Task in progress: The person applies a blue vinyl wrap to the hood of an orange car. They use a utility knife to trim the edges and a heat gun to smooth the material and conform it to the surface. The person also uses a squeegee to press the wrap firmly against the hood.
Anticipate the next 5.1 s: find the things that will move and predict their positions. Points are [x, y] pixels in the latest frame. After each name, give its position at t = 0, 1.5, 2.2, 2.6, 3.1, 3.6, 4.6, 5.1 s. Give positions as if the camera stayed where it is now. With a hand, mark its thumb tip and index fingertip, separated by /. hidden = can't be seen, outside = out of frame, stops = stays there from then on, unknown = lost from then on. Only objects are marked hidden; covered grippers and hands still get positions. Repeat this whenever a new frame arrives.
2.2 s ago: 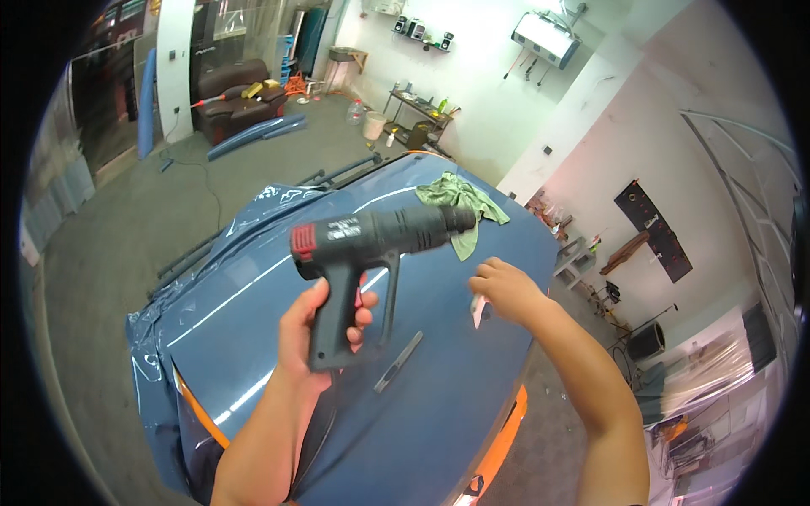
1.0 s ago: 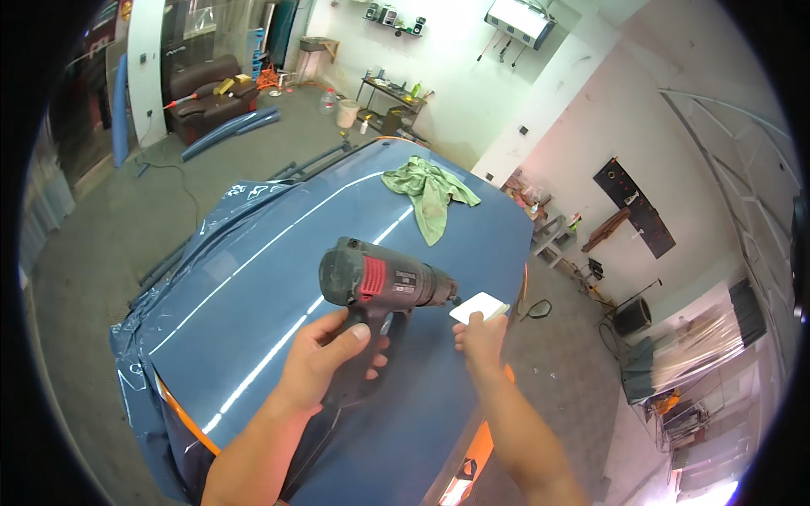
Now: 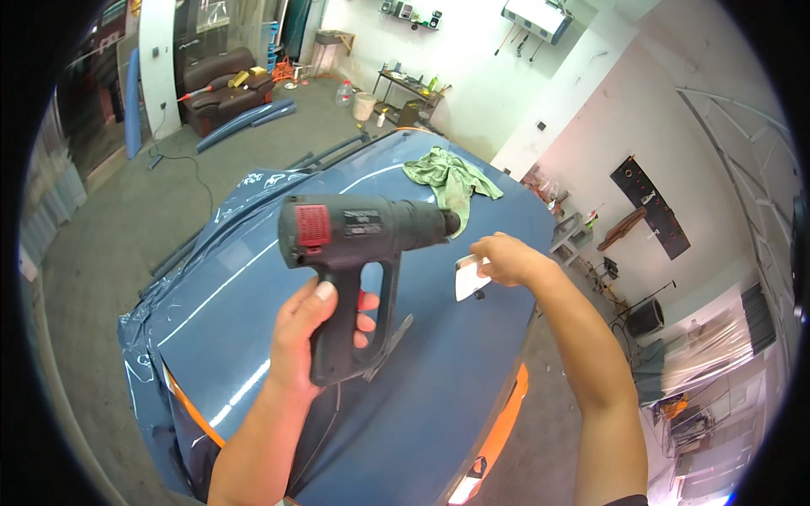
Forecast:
dark gray and red heat gun: [352, 243] [359, 238] [437, 484] [497, 462] [524, 440] [555, 373] [551, 429] [509, 469]
white felt-edged squeegee: [471, 277] [487, 313] [496, 491] outside [504, 477] [532, 424] [544, 480] outside
blue vinyl wrap sheet: [399, 297] [399, 297] [399, 297] [399, 297] [399, 297] [419, 304] [411, 301] [411, 316]
left hand: [323, 283]/[351, 281] [333, 276]/[361, 277] outside outside/[510, 482] [493, 489]/[520, 454] [473, 362]/[472, 348] [448, 395]/[448, 386] [433, 417]/[423, 410]
right hand: [482, 273]/[481, 265] [509, 332]/[506, 322] outside/[512, 478] outside/[474, 494] [501, 480]/[491, 454] [550, 393]/[535, 372] [553, 459]/[530, 442] [520, 501]/[490, 488]

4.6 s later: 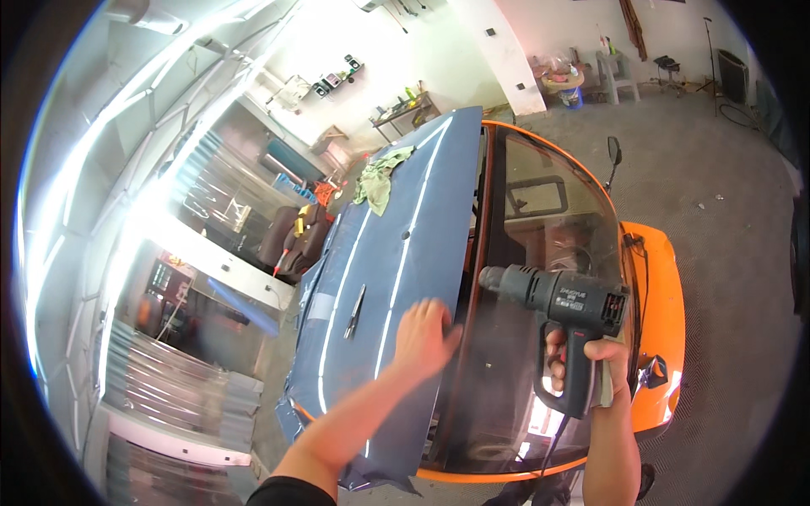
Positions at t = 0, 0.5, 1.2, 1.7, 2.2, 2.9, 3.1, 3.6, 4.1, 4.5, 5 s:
dark gray and red heat gun: [567, 307] [537, 381] [527, 499] outside outside outside outside [343, 483] [312, 468] [310, 469] outside
white felt-edged squeegee: [605, 383] [585, 444] hidden hidden hidden hidden hidden [412, 425] [343, 390] [337, 375] [326, 372]
blue vinyl wrap sheet: [380, 278] [382, 286] [375, 302] [372, 311] [376, 313] [376, 323] [376, 323] [364, 327] [352, 317] [343, 304] [354, 298]
left hand: [459, 327]/[443, 319] [412, 351]/[406, 349] [427, 457]/[412, 443] [398, 463]/[389, 454] [419, 472]/[407, 459] outside outside [347, 501]/[356, 494] [309, 477]/[325, 472] [309, 479]/[322, 474] outside
right hand: [593, 348]/[555, 336] [569, 424]/[529, 412] outside outside outside outside outside [413, 441]/[409, 419] [343, 405]/[341, 383] [336, 387]/[335, 374] [309, 382]/[321, 362]

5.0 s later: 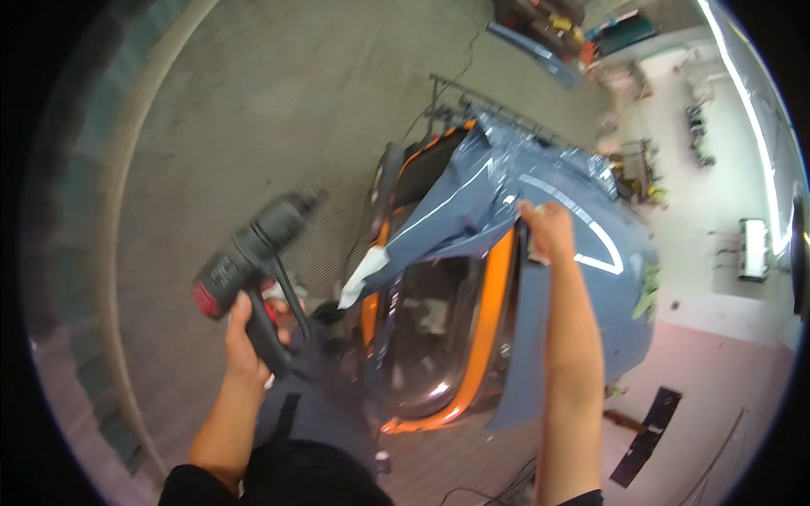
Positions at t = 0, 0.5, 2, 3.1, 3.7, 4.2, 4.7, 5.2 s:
dark gray and red heat gun: [249, 262] [184, 209] [171, 110] [155, 151] [277, 47] outside [477, 37] [518, 80]
white felt-edged squeegee: [537, 243] [518, 331] [263, 312] hidden [408, 194] [585, 263] [548, 289] [592, 295]
gray plastic stool: [304, 305] [304, 305] [304, 306] [306, 182] [379, 168] hidden hidden hidden
blue vinyl wrap sheet: [589, 272] [561, 268] [584, 282] stops
left hand: [236, 291]/[272, 283] [182, 221]/[205, 218] [156, 114]/[159, 105] [161, 157]/[157, 158] [272, 63]/[269, 58] outside [461, 35]/[462, 35] [508, 71]/[509, 81]
right hand: [524, 208]/[538, 216] [514, 334]/[533, 334] [289, 335]/[295, 334] [246, 261]/[262, 265] [402, 255]/[425, 273] [515, 294]/[548, 312] [494, 321]/[522, 326] [541, 297]/[540, 325]

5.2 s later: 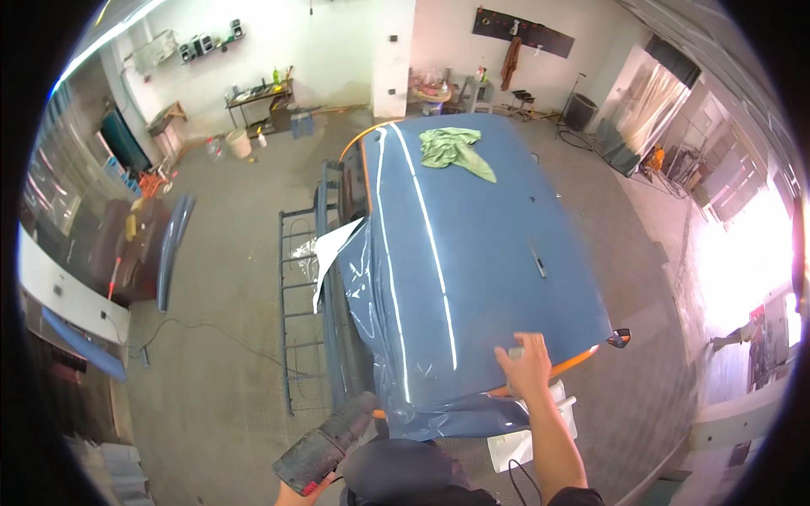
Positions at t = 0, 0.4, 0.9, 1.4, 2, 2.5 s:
dark gray and red heat gun: [323, 449] [273, 433] [275, 464] [295, 453] [313, 372] [312, 376]
white felt-edged squeegee: [515, 355] [519, 322] stops
silver utility knife: [537, 258] [537, 258] [537, 246] [508, 334] [490, 386] [473, 423]
left hand: [333, 472]/[326, 452] [293, 457]/[284, 450] [303, 482]/[283, 471] [305, 475]/[288, 458] [307, 395]/[305, 378] [307, 401]/[302, 381]
right hand: [499, 352]/[518, 337] [511, 298]/[529, 287] [538, 255]/[542, 257] [518, 341]/[517, 337] [510, 455]/[508, 450] [488, 446]/[494, 437]

